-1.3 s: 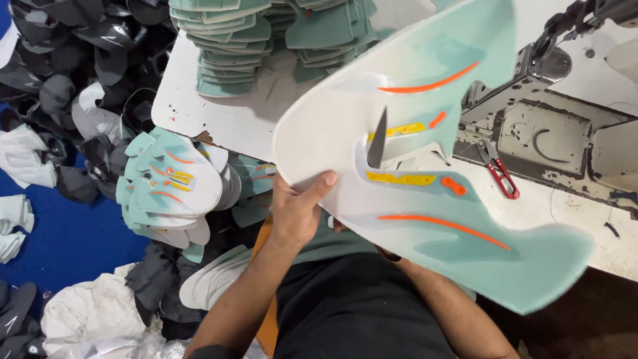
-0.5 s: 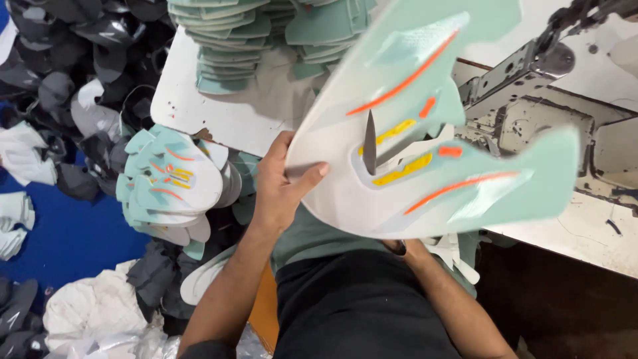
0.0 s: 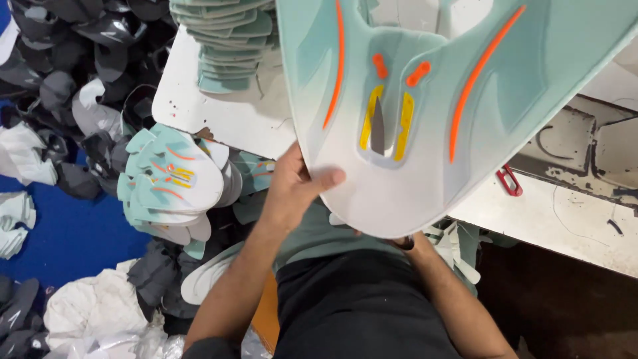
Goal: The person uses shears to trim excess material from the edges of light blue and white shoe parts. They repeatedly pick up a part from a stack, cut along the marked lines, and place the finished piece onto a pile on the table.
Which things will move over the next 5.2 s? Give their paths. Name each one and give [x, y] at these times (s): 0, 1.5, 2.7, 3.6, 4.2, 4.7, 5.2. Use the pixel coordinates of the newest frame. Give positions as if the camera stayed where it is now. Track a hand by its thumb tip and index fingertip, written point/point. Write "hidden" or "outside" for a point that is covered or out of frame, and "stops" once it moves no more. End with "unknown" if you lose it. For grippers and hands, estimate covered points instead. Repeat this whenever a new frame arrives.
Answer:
large black-handled shears: [378, 138] [382, 144] [387, 153] [386, 160] [397, 159] [397, 164] [401, 158]
light blue and white shoe upper: [389, 122] [387, 138] [392, 157] [361, 196] [379, 198] [156, 122] [162, 187]
left hand: [337, 169]/[332, 139] [339, 138]/[337, 123] [346, 151]/[343, 134] [339, 157]/[339, 146] [354, 161]/[353, 155] [105, 168]/[59, 158] [115, 112]/[47, 119]
right hand: [368, 220]/[367, 192] [384, 209]/[394, 181] [400, 207]/[400, 188] [427, 203]/[418, 190] [400, 200]/[401, 179] [383, 197]/[382, 208] [386, 195]/[386, 212]

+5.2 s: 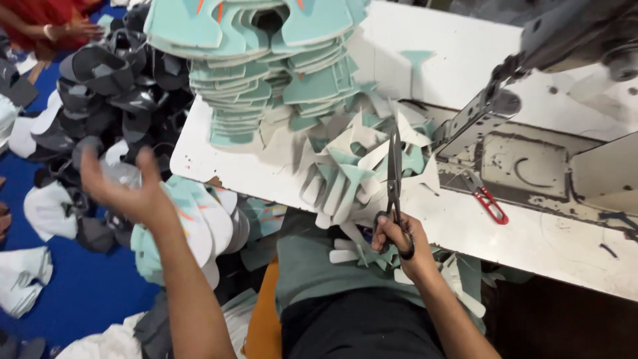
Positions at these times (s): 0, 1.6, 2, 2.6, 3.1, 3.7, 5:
large black-handled shears: [394, 184] [401, 131] [411, 190] [401, 250] [379, 196] [393, 198] [398, 209]
light blue and white shoe upper: [254, 12] outside [263, 73] [330, 110] [330, 114] [353, 134] [381, 144]
left hand: [145, 150]/[89, 157] [243, 12]/outside [247, 44]/[193, 25] [320, 182]/[318, 164] [324, 174]/[317, 154] [337, 184]/[334, 166] [343, 177]/[347, 163]
right hand: [382, 219]/[382, 236] [397, 140]/[394, 159] [397, 211]/[393, 231] [387, 235]/[383, 246] [377, 261]/[365, 234] [380, 257]/[378, 241] [400, 248]/[399, 253]

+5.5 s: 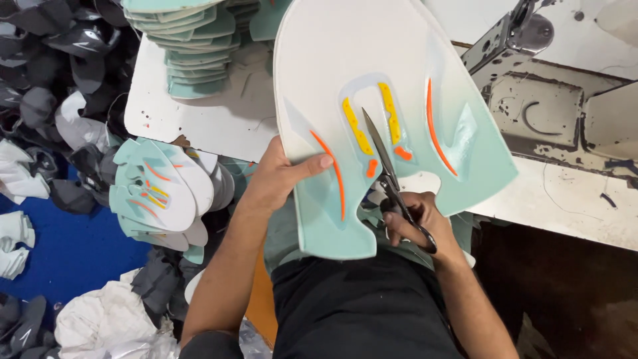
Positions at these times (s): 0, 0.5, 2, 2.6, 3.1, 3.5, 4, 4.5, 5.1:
large black-handled shears: [389, 179] [376, 192] [374, 183] [373, 162] [339, 134] [337, 146] [330, 131] [329, 132] [348, 150]
light blue and white shoe upper: [372, 120] [372, 138] [370, 150] [373, 162] [354, 151] [339, 161] [344, 143] [342, 136] [352, 155]
left hand: [328, 161]/[331, 143] [322, 131]/[314, 97] [323, 150]/[316, 123] [326, 150]/[319, 113] [285, 158]/[283, 138] [269, 151]/[253, 121] [255, 155]/[250, 122] [273, 170]/[257, 139] [282, 166]/[268, 139]
right hand: [384, 217]/[389, 224] [375, 238]/[362, 231] [366, 223]/[366, 231] [360, 215]/[356, 195] [358, 229]/[346, 200] [359, 228]/[346, 197] [349, 201]/[335, 188] [366, 184]/[339, 179] [363, 204]/[363, 179]

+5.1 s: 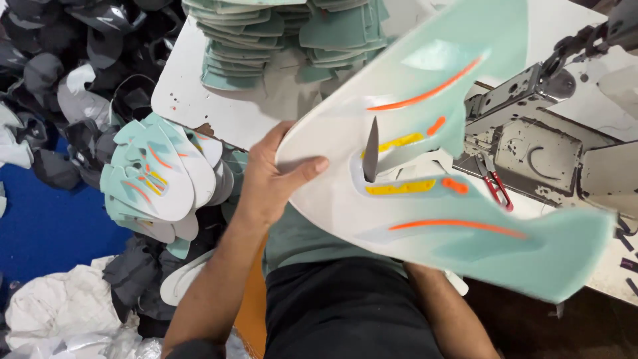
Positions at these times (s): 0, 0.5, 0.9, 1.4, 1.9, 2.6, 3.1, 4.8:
large black-handled shears: [371, 162] [368, 150] [372, 134] [378, 147] [376, 154] [386, 162] [380, 158] [401, 173]
light blue and white shoe upper: [397, 166] [386, 138] [378, 120] [384, 140] [384, 150] [383, 188] [359, 198] [167, 174]
left hand: [327, 165]/[316, 136] [334, 165]/[326, 126] [330, 143]/[328, 123] [344, 158]/[341, 135] [337, 154]/[337, 133] [344, 166]/[349, 152] [338, 163]/[344, 143] outside
right hand: [378, 216]/[380, 192] [364, 228]/[367, 195] [371, 225]/[357, 215] [393, 218]/[380, 208] [416, 220]/[404, 211] [429, 208]/[416, 197] [421, 213]/[414, 201] [386, 205]/[383, 216]

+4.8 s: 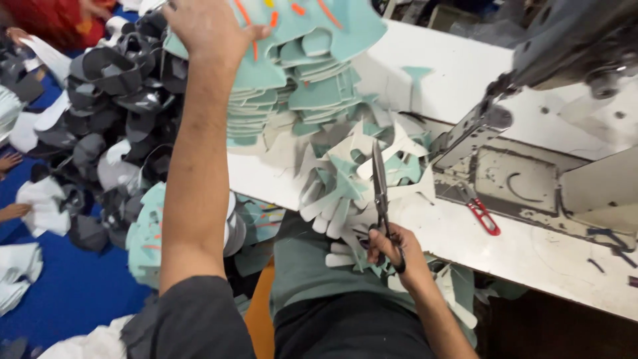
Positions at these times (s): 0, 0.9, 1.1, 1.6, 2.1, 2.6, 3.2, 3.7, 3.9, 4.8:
large black-handled shears: [382, 204] [377, 185] [376, 181] [385, 191] [392, 192] [381, 205] [374, 209] [373, 209] [370, 208] [367, 212]
light blue and white shoe upper: [279, 15] [337, 116] [332, 119] [348, 130] [356, 141] [359, 136] [357, 145] [355, 145] [353, 145] [358, 174]
left hand: [262, 28]/outside [326, 172]/[317, 151] [329, 174]/[322, 154] [338, 181]/[335, 164] [344, 190]/[346, 174] [315, 157]/[306, 132] [315, 161]/[308, 135] [313, 162]/[307, 138] [314, 158]/[305, 134] [323, 167]/[311, 153]
right hand: [371, 234]/[372, 245] [362, 245]/[360, 219] [363, 241]/[367, 219] [379, 237]/[378, 223] [384, 222]/[370, 221] [380, 245]/[383, 249] [378, 247]/[374, 250] [369, 244]/[377, 254] [365, 242]/[370, 248] [357, 243]/[362, 255]

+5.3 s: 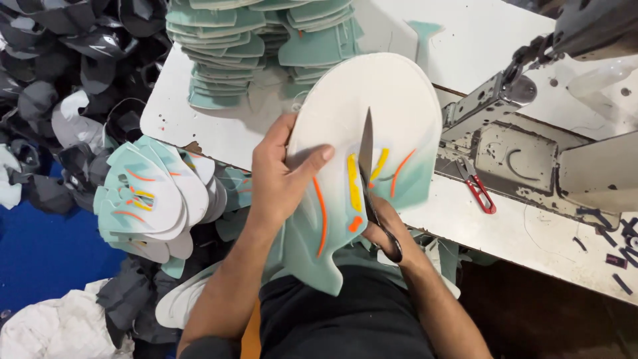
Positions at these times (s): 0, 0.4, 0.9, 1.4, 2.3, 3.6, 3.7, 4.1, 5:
large black-handled shears: [366, 175] [361, 158] [343, 139] [349, 148] [343, 155] [358, 151] [355, 148] [358, 150] [361, 166]
light blue and white shoe upper: [366, 172] [365, 165] [361, 151] [372, 157] [370, 156] [357, 136] [352, 132] [358, 137] [363, 176]
left hand: [328, 145]/[314, 121] [324, 148]/[313, 130] [306, 153]/[290, 122] [311, 165]/[307, 148] [294, 152]/[276, 116] [326, 161]/[319, 145] [325, 161]/[320, 145] [327, 165]/[323, 150] [321, 169]/[319, 147]
right hand: [355, 225]/[347, 199] [345, 217]/[339, 199] [340, 221]/[342, 190] [338, 225]/[335, 215] [339, 228]/[342, 229] [349, 228]/[354, 197] [360, 229]/[364, 201] [368, 229]/[371, 204] [386, 211]/[392, 188]

